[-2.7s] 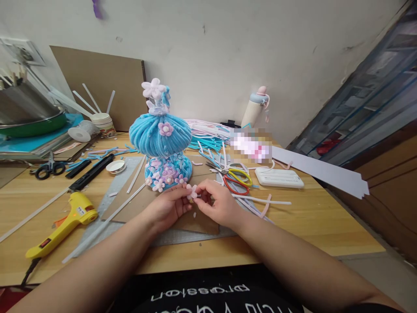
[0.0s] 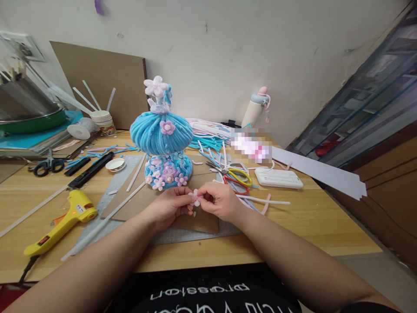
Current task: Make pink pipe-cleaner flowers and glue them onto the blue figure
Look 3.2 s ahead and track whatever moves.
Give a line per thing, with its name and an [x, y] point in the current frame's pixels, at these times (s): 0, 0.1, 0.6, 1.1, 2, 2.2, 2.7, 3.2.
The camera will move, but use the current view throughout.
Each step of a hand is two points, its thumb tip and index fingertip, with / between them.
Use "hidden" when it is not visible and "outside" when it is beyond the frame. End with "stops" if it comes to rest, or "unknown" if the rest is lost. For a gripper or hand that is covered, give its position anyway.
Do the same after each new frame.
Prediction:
left hand: [199, 197]/[195, 199] [199, 197]/[196, 200] [195, 193]/[193, 190] [197, 196]/[197, 195] [198, 199]/[198, 200] [199, 199]/[197, 200] [196, 194]/[193, 192] [197, 196]/[196, 194]

